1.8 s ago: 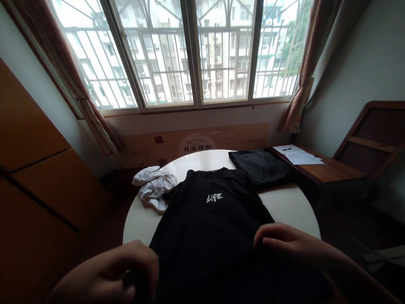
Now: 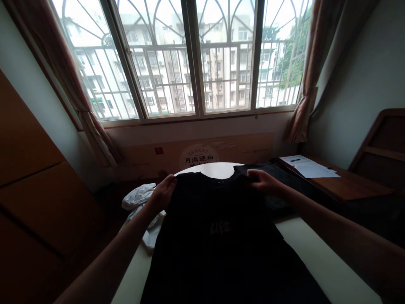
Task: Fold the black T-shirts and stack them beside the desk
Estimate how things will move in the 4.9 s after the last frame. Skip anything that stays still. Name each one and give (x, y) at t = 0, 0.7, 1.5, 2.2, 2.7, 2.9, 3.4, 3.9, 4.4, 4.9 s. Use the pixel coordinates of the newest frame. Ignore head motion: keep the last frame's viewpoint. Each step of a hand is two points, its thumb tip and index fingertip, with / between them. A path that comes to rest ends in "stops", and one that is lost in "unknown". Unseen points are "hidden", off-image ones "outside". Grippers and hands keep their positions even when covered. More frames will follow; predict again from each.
black T-shirt with white LIFE print: (220, 245) (217, 229) (213, 230) (213, 229) (214, 227) (215, 227) (221, 220) (221, 223) (215, 226) (214, 228)
left hand: (177, 180)/(177, 185) (177, 159)/(176, 161) (272, 300)/(266, 285) unknown
right hand: (245, 184)/(251, 183) (235, 158)/(233, 156) (253, 176)/(259, 180) (260, 168)/(260, 165) (251, 173)/(247, 169) (252, 174)/(249, 170) (251, 171)/(246, 166) (259, 174)/(255, 168) (258, 167)/(254, 161) (227, 212)/(218, 207)

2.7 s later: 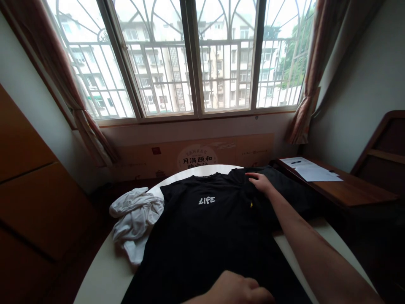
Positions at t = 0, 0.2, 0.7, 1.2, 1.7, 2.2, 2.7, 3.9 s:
black T-shirt with white LIFE print: (210, 235) (211, 235) (218, 228) (218, 231) (210, 236) (210, 238) (207, 236) (206, 240)
left hand: outside/(263, 289) (223, 208)/(221, 206) (195, 178)/(193, 177) (193, 174)/(189, 172) (169, 184)/(167, 183) (176, 179)/(173, 181) (167, 179)/(165, 178) (142, 207)/(148, 205)
right hand: (250, 179)/(246, 173) (251, 179)/(248, 175) (250, 177)/(245, 171) (258, 179)/(254, 173) (257, 172)/(253, 166) (222, 226)/(212, 218) (221, 259)/(212, 239) (222, 257)/(210, 237)

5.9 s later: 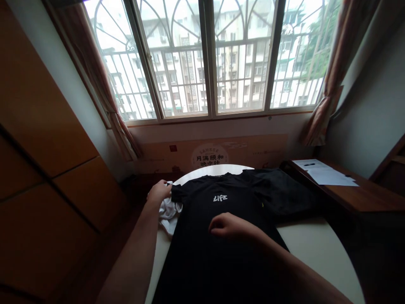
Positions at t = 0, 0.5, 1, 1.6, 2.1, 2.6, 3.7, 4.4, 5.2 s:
black T-shirt with white LIFE print: (223, 236) (222, 229) (223, 227) (221, 226) (220, 224) (222, 225) stops
left hand: (171, 186)/(168, 185) (173, 187)/(169, 187) (174, 176)/(175, 177) (178, 174)/(178, 175) (181, 182)/(183, 182) (173, 184)/(173, 177) unknown
right hand: (215, 234)/(209, 236) (199, 222)/(197, 223) (199, 221)/(196, 221) (201, 197)/(201, 193) (183, 187)/(184, 183) (196, 187)/(196, 184) (203, 187)/(201, 180) (198, 180)/(198, 175) (191, 179)/(188, 177)

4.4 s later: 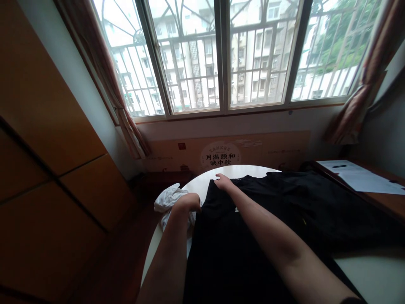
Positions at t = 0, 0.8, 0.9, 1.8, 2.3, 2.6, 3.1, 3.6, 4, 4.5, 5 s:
left hand: (198, 213)/(198, 213) (205, 214)/(209, 213) unknown
right hand: (214, 183)/(213, 176) (205, 181)/(202, 179) (206, 184)/(201, 182) (296, 179)/(295, 171) (292, 187)/(301, 182) (296, 188)/(302, 184) (293, 179)/(292, 179) (271, 187)/(271, 185) (290, 183)/(288, 181) (293, 208)/(291, 205) (295, 209)/(290, 206)

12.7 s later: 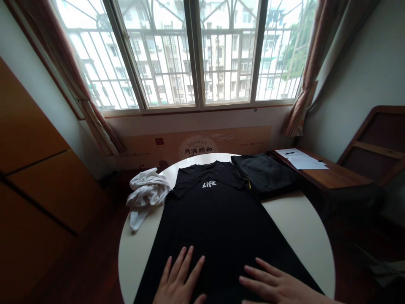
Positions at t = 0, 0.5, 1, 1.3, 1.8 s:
left hand: (200, 294)/(205, 257) (197, 199)/(198, 197) (202, 173)/(197, 169) (199, 171)/(193, 167) (194, 169)/(189, 165)
right hand: outside (222, 194)/(216, 188) (211, 174)/(209, 171) (212, 173)/(213, 166) (214, 166)/(216, 162)

